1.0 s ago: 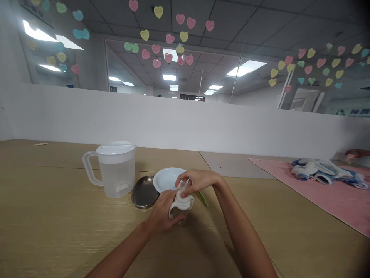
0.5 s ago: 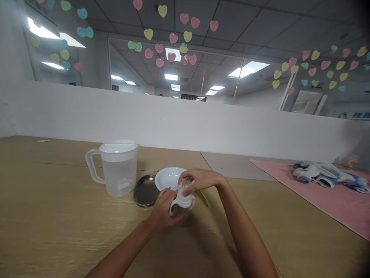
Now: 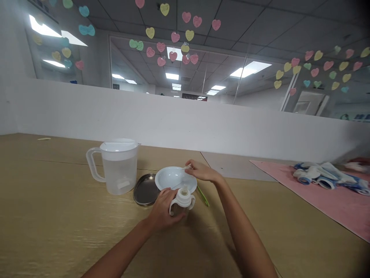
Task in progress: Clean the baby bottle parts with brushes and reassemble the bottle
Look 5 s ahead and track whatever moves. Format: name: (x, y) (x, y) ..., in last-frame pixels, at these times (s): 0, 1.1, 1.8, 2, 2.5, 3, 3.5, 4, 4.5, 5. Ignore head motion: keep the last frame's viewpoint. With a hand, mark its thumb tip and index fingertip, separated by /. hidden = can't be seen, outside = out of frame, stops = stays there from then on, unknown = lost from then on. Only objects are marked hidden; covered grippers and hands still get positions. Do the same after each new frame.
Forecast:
white screw collar ring: (184, 196) (183, 197) (183, 182) (185, 168) (181, 177) (180, 178) (175, 181) (167, 188) (166, 187) (170, 187)
clear nipple with straw: (184, 190) (184, 191) (185, 176) (187, 162) (182, 172) (183, 174) (177, 176) (168, 183) (168, 182) (175, 181)
left hand: (183, 214)/(182, 192) (185, 214)/(183, 194) (184, 213)/(182, 193) (184, 214)/(181, 190) (170, 192)/(172, 188) (172, 194)/(175, 193) (173, 194)/(177, 193) (171, 191)/(168, 178) (170, 190)/(167, 179) (172, 193)/(171, 181)
right hand: (186, 172)/(185, 169) (185, 206)/(176, 195) (188, 176)/(182, 176) (190, 162)/(186, 161) (182, 171)/(182, 171) (185, 172)/(183, 175) (177, 175)/(177, 176) (167, 182)/(169, 181) (169, 181)/(167, 185) (175, 182)/(172, 182)

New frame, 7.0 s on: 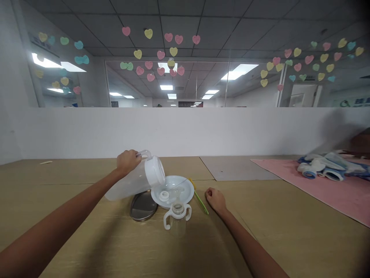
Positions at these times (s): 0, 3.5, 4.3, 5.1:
clear nipple with straw: (173, 194) hidden (172, 184) (166, 184)
translucent lidded pitcher: (136, 178) (113, 185) stops
yellow sponge brush with green handle: (198, 197) (194, 191) (196, 189) (184, 188)
left hand: (138, 157)/(136, 160) (182, 196)/(180, 194) (176, 183)/(174, 183) (166, 188)/(169, 184)
right hand: (208, 194)/(206, 196) (200, 195)/(198, 198) (202, 191)/(199, 194) (195, 191)/(193, 189)

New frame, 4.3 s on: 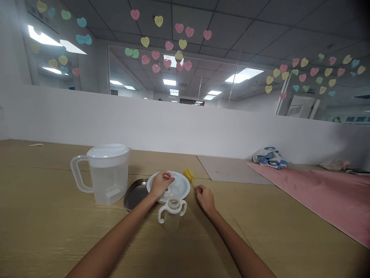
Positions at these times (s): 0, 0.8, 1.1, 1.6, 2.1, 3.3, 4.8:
clear nipple with straw: (169, 178) (163, 178) (164, 177) (159, 180) (162, 180) (143, 183) hidden
yellow sponge brush with green handle: (194, 185) (186, 183) (182, 186) (186, 180) (184, 184) (188, 184) (186, 182)
left hand: (174, 178)/(172, 178) (163, 181)/(166, 178) (161, 180)/(164, 178) (162, 180)/(159, 179) (162, 180)/(161, 180) (143, 181)/(145, 180) (162, 188)/(161, 174)
right hand: (198, 188)/(195, 190) (192, 188)/(189, 185) (187, 189)/(184, 185) (191, 185)/(189, 181) (189, 187)/(187, 185) (194, 186)/(192, 186) (193, 186)/(190, 184)

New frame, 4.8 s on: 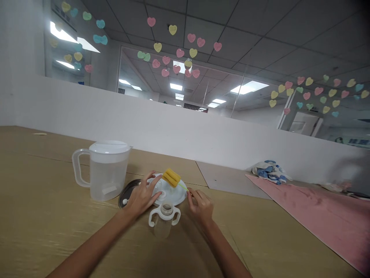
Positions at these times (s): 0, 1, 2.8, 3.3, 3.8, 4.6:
clear bottle cap: (159, 184) (168, 182) (140, 183) stops
yellow sponge brush with green handle: (184, 187) (186, 190) (188, 185) (192, 183) (186, 186) (186, 187)
left hand: (159, 190)/(160, 176) (174, 184)/(177, 167) (158, 179)/(164, 177) (173, 183)/(175, 179) (141, 182)/(139, 180) (167, 192)/(166, 190)

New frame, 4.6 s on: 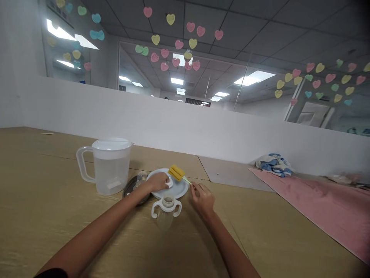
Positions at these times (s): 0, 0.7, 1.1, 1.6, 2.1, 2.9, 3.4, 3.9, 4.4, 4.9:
baby bottle with white handles: (166, 212) (166, 212) (166, 212) (166, 212) (166, 212) (166, 212) (170, 211) (159, 180) (166, 180) (160, 167)
white screw collar ring: (169, 183) (143, 174) (139, 185) stops
yellow sponge brush with green handle: (187, 181) (181, 184) (182, 184) (190, 174) (195, 172) (192, 177) (189, 180) (192, 184) (181, 185) (199, 175)
left hand: (169, 186)/(168, 184) (145, 177)/(143, 168) (140, 184)/(142, 178) (166, 163)/(165, 165) unknown
right hand: (193, 186)/(191, 184) (188, 189)/(186, 187) (190, 189)/(188, 187) (197, 185)/(195, 182) (200, 183)/(198, 182) (197, 185)/(194, 183) (195, 186)/(193, 184) (198, 188)/(195, 189) (186, 188)/(186, 188) (205, 184)/(203, 185)

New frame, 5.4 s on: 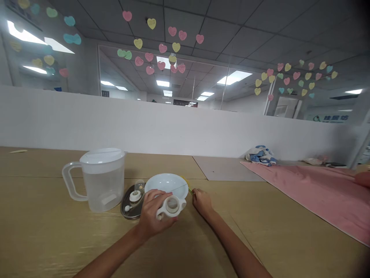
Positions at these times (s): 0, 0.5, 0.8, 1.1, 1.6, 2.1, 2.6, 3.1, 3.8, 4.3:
baby bottle with white handles: (168, 208) (170, 215) stops
clear nipple with straw: (134, 205) (134, 205) hidden hidden hidden hidden hidden hidden (149, 178) (156, 191)
yellow sponge brush with green handle: (190, 189) (189, 193) (190, 193) (192, 192) (192, 196) (192, 196) (192, 196) (192, 196) (192, 196) hidden
thin wire straw brush: (175, 188) (175, 188) (175, 188) (175, 188) (175, 188) (164, 186) (157, 181) (162, 179) (161, 170) (154, 175)
left hand: (175, 215)/(171, 195) (174, 218)/(172, 200) (154, 198)/(156, 187) (137, 191)/(139, 190) (137, 193)/(138, 192) (138, 193)/(140, 190) (143, 198)/(144, 193) (141, 195)/(140, 194) (150, 186)/(151, 186) (154, 194)/(157, 192)
right hand: (196, 195)/(192, 195) (194, 197)/(191, 196) (193, 197)/(191, 195) (193, 197)/(191, 195) (195, 188)/(192, 187) (184, 185)/(186, 184) (167, 173)/(167, 177) (169, 165)/(168, 175) (175, 152)/(173, 163) (169, 161)/(165, 175)

